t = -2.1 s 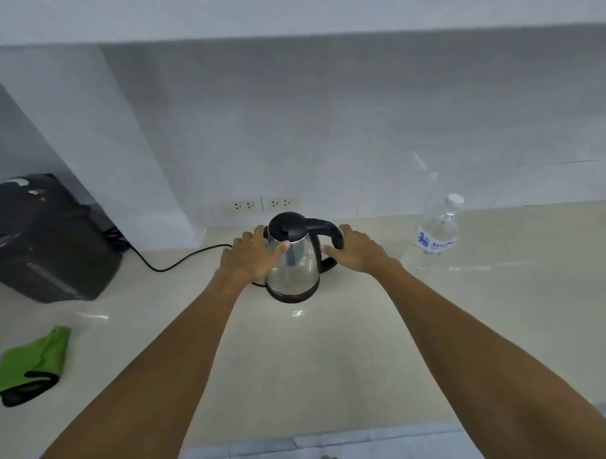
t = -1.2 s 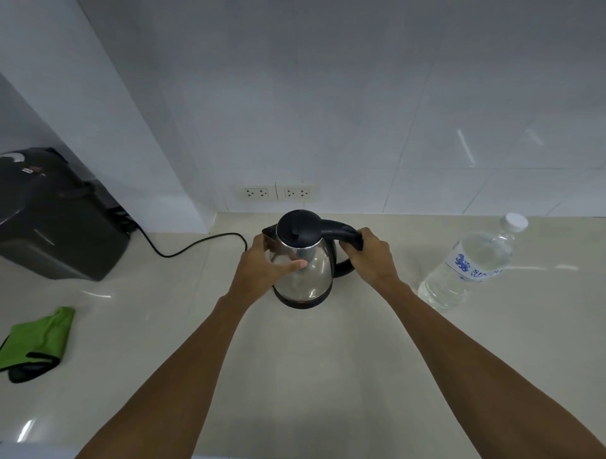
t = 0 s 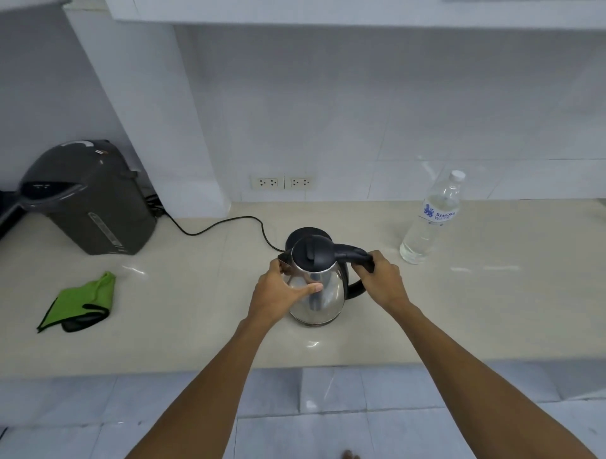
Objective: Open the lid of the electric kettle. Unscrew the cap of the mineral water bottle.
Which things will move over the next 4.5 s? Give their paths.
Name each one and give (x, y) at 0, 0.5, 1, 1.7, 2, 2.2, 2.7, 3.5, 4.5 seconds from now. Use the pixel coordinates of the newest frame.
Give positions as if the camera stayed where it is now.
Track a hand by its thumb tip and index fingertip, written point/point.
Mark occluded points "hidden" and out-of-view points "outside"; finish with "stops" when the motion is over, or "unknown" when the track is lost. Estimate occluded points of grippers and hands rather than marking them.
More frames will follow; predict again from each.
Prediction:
steel electric kettle with black lid and handle: (316, 283) (323, 286) (325, 290) (320, 290) (321, 289) (322, 289) (324, 289) (326, 289) (329, 291)
left hand: (322, 284)/(291, 264) (333, 290)/(299, 268) (335, 292)/(299, 268) (333, 290)/(296, 269) (333, 290)/(295, 268) (333, 291)/(296, 268) (333, 290)/(297, 269) (334, 292)/(297, 270) (358, 268)/(311, 231)
right hand: (356, 262)/(364, 261) (365, 270)/(370, 267) (368, 247)/(372, 230) (326, 253)/(334, 250) (329, 252)/(336, 254) (328, 249)/(337, 255) (341, 239)/(337, 239) (379, 247)/(368, 241) (424, 242)/(417, 241)

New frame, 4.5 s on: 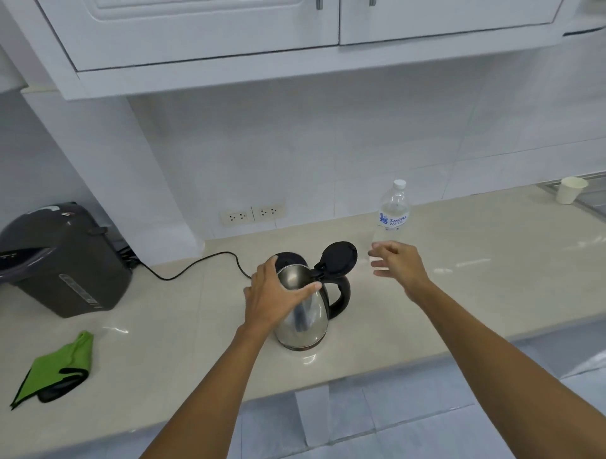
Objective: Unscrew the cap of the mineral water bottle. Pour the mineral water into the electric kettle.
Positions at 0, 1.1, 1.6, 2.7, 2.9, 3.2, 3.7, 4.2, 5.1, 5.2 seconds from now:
clear plastic water bottle: (391, 225) (399, 219) (396, 220) (397, 296) (369, 315) (308, 322) (234, 329) (221, 333) (212, 344) (212, 344)
white bottle cap: (399, 184) (395, 182) hidden (401, 196) (367, 204) (325, 221) (326, 233) (326, 238) stops
left hand: (320, 281)/(275, 255) (422, 210)/(380, 193) (413, 226)/(389, 211) (416, 297)/(392, 268) (387, 313)/(366, 273) (327, 314)/(304, 282) (265, 319)/(249, 292) (248, 325)/(242, 298) (242, 335)/(240, 310) (242, 336)/(240, 310)
right hand: (376, 247)/(371, 248) (395, 179)/(396, 182) (402, 179)/(407, 180) (405, 201)/(389, 199) (370, 208)/(355, 206) (325, 228)/(313, 224) (329, 237)/(316, 234) (329, 240)/(316, 239) (331, 244)/(318, 244) (332, 245)/(319, 244)

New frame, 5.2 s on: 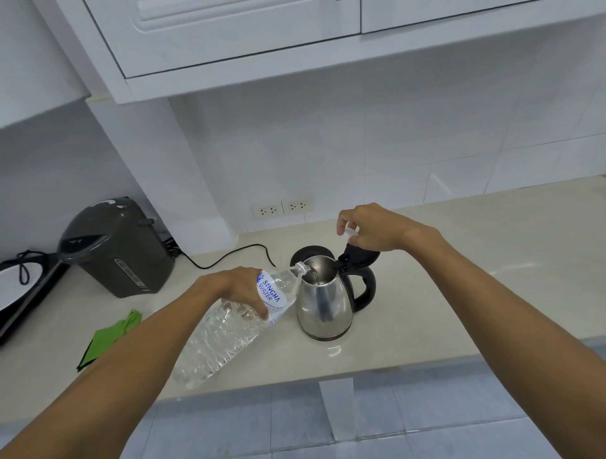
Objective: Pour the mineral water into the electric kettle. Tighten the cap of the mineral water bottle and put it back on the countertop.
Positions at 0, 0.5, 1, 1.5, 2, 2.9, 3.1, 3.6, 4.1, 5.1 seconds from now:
clear plastic water bottle: (239, 325) (239, 326) (239, 326) (240, 327) (239, 326) (292, 330) (302, 329) (322, 323) (349, 313) (456, 233)
white bottle cap: (350, 232) (351, 235) (351, 235) (350, 236) (348, 234) (311, 257) (319, 258) (338, 250) (358, 243) (474, 184)
left hand: (265, 319)/(265, 295) (267, 319)/(265, 302) (266, 319)/(268, 299) (266, 321)/(266, 303) (265, 321)/(266, 301) (310, 326)/(303, 288) (322, 325)/(311, 284) (342, 317)/(329, 272) (374, 305)/(347, 271) (480, 226)/(449, 218)
right hand: (354, 234)/(341, 233) (354, 237)/(341, 236) (355, 237)/(342, 236) (354, 238)/(342, 238) (350, 236)/(339, 236) (318, 265)/(306, 258) (333, 263)/(315, 262) (339, 244)/(350, 246) (336, 249)/(364, 246) (464, 193)/(471, 187)

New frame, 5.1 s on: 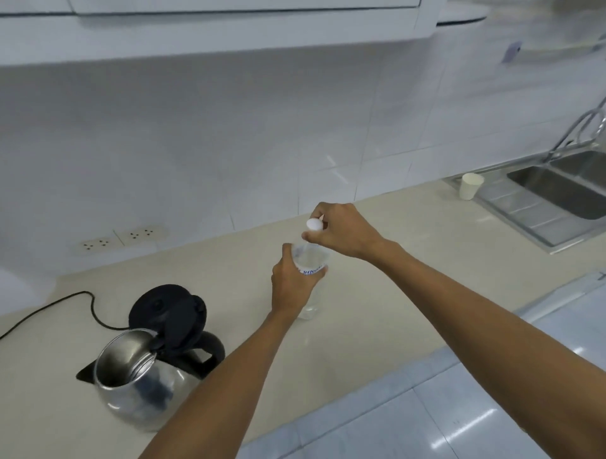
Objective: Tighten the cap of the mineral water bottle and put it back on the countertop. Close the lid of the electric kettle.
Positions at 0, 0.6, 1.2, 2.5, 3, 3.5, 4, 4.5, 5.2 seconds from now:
steel electric kettle with black lid and handle: (147, 379) (147, 379) (147, 379) (127, 402) (137, 390) (139, 390) (143, 387) (143, 388) (149, 383)
clear plastic water bottle: (309, 272) (302, 254) stops
white bottle cap: (314, 224) (303, 204) (305, 211) stops
left hand: (330, 265)/(300, 256) (320, 243)/(292, 235) (316, 275)/(277, 246) (84, 413)/(41, 363) (107, 409)/(85, 358) (111, 408)/(98, 356) (114, 406)/(101, 355) (112, 407)/(101, 358) (113, 406)/(103, 361)
right hand: (305, 235)/(313, 226) (298, 213)/(304, 205) (302, 245)/(310, 215) (100, 383)/(117, 335) (82, 393)/(98, 330) (89, 402)/(98, 337) (91, 404)/(115, 328) (91, 406)/(117, 328) (158, 375)/(182, 338)

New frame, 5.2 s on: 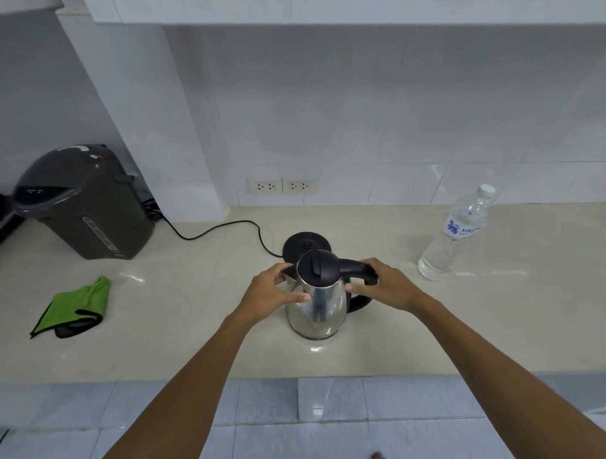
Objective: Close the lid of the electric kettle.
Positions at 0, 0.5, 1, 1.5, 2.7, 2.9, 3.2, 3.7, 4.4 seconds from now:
steel electric kettle with black lid and handle: (318, 296) (316, 273) (313, 213) (310, 224) (311, 227) (307, 225) (307, 226) stops
left hand: (309, 298)/(296, 267) (306, 277)/(297, 246) (304, 207)/(295, 187) (302, 215)/(294, 198) (302, 218)/(293, 198) (298, 216)/(290, 199) (297, 215)/(287, 198) (299, 220)/(288, 202) (298, 222)/(289, 203)
right hand: (347, 287)/(357, 268) (362, 260)/(364, 253) (351, 191)/(354, 187) (344, 203)/(347, 200) (347, 208)/(349, 204) (342, 207)/(345, 202) (341, 206)/(344, 202) (344, 209)/(343, 206) (340, 194)/(344, 207)

